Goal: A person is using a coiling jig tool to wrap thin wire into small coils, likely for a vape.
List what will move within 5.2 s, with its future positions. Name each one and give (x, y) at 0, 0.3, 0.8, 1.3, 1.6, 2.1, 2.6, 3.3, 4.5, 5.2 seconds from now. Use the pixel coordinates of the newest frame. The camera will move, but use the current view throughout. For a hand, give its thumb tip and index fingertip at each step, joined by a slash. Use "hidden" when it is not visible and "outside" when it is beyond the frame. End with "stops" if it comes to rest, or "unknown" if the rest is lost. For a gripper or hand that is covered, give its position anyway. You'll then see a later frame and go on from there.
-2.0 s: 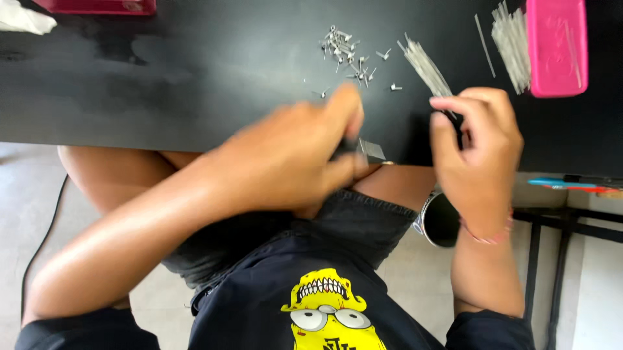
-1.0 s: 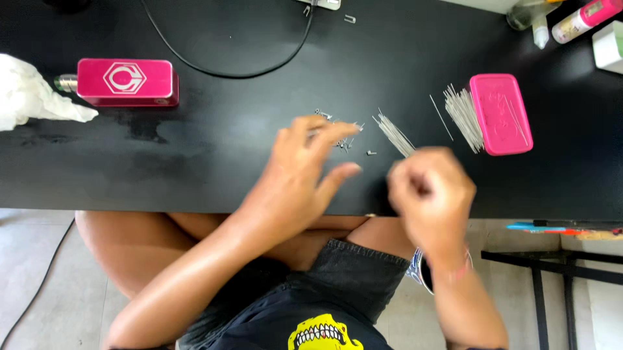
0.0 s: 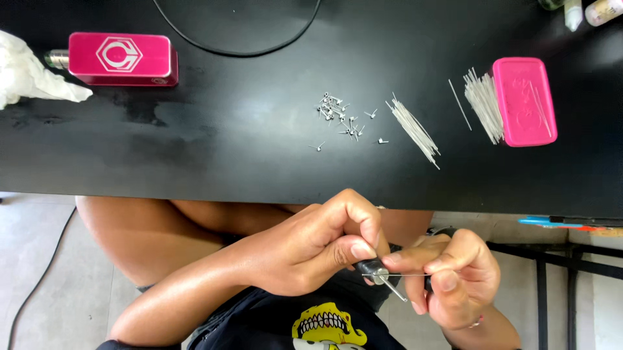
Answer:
black coiling jig with metal rod: (370, 267) (376, 255) (374, 217) (376, 235) (375, 233) (374, 229) (362, 224) (364, 238) (372, 238) (361, 234)
black jig winding cap: (429, 283) (427, 286) (431, 204) (421, 239) (416, 237) (416, 246) (402, 239) (419, 257) (417, 259) (421, 266)
thin wire piece: (401, 275) (410, 268) (399, 178) (403, 197) (395, 190) (401, 265) hidden hidden (402, 272) hidden
left hand: (365, 247)/(368, 243) (378, 266)/(387, 252) (375, 231)/(390, 206) (386, 245)/(398, 226) (380, 247)/(396, 226) (377, 218)/(381, 222) (367, 220)/(383, 220) (379, 230)/(385, 235) (366, 227)/(382, 236) (364, 230)/(377, 245)
right hand: (442, 272)/(433, 274) (443, 283)/(432, 280) (440, 215)/(442, 200) (427, 250)/(428, 235) (405, 246)/(425, 223) (426, 276)/(402, 219) (390, 251)/(411, 242) (411, 265)/(399, 210) (413, 283)/(406, 224) (402, 268)/(413, 216)

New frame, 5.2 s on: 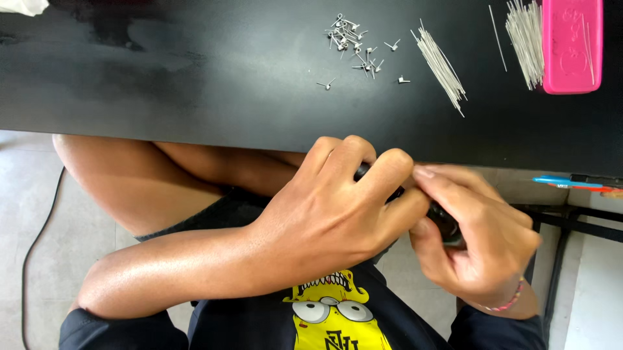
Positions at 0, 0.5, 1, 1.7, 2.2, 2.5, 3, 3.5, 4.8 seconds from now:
black coiling jig with metal rod: (378, 182) (381, 179) (377, 181) (378, 182) (334, 54) (342, 76) (370, 109) (415, 162) (410, 163)
black jig winding cap: (443, 221) (424, 199) (446, 191) (480, 179) (467, 110) (465, 102) (466, 146) (466, 208) (465, 161)
left hand: (383, 177)/(396, 195) (381, 167)/(404, 174) (395, 178)/(399, 199) (390, 201)/(406, 139) (362, 97)/(317, 34) (361, 95)/(334, 74) (396, 92)/(398, 56) (404, 161)/(398, 147) (414, 172)/(437, 146)
right hand: (422, 222)/(437, 165) (419, 212)/(439, 192) (445, 208)/(430, 165) (480, 184)/(504, 145) (455, 83)/(455, 89) (455, 76)/(457, 80) (448, 98)/(447, 115) (499, 179)/(486, 183) (478, 172)/(474, 145)

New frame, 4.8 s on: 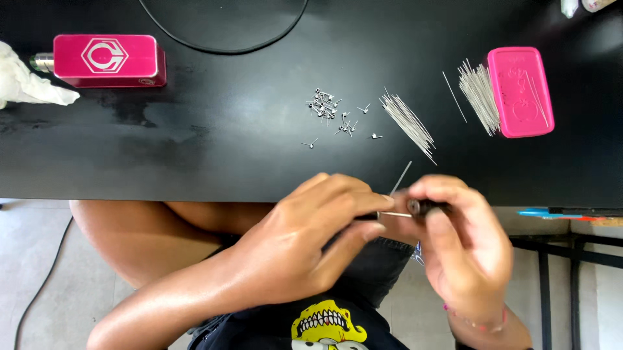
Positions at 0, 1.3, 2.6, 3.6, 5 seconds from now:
black coiling jig with metal rod: (369, 216) (346, 215) (355, 229) (342, 218) (354, 232)
black jig winding cap: (426, 207) (412, 245) hidden (411, 248) hidden
thin wire piece: (401, 178) (391, 273) hidden hidden hidden
left hand: (372, 224)/(389, 201) (375, 216)/(377, 218) (370, 224)/(374, 236) (360, 218)/(364, 236) (381, 232)/(374, 240)
right hand: (437, 216)/(432, 193) (432, 249)/(386, 216) (400, 254)/(386, 202) (399, 247)/(395, 211) (400, 249)/(386, 196)

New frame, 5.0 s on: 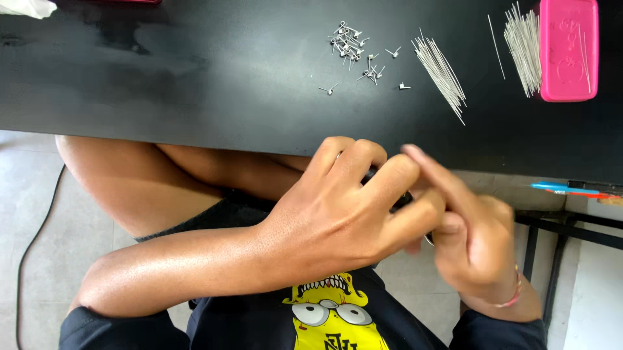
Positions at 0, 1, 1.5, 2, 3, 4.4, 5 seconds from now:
black coiling jig with metal rod: (385, 188) (380, 180) (365, 135) (354, 102) (396, 109) (412, 223) (402, 197)
black jig winding cap: hidden (444, 218) (450, 218) (465, 115) hidden hidden (463, 202)
thin wire piece: hidden hidden hidden hidden (444, 152) (435, 233) (446, 157)
left hand: (420, 188)/(408, 198) (395, 172)/(410, 184) (439, 239)/(426, 222) (356, 123)/(339, 89) (403, 134)/(410, 115) (407, 225)/(448, 226) (417, 209)/(428, 186)
right hand: (432, 211)/(417, 152) (423, 207)/(433, 163) (472, 200)/(416, 152) (449, 100)/(448, 83) (471, 180)/(470, 169) (447, 241)/(451, 234) (466, 213)/(473, 189)

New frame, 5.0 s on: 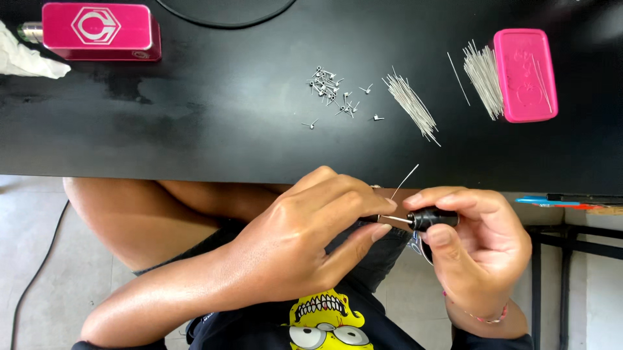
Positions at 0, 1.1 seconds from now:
black coiling jig with metal rod: (371, 218) (346, 202)
black jig winding cap: (432, 219) (413, 229)
thin wire piece: (404, 181) (397, 262)
left hand: (384, 228)/(391, 206) (377, 203)/(379, 205)
right hand: (434, 229)/(441, 206) (436, 237)/(391, 198)

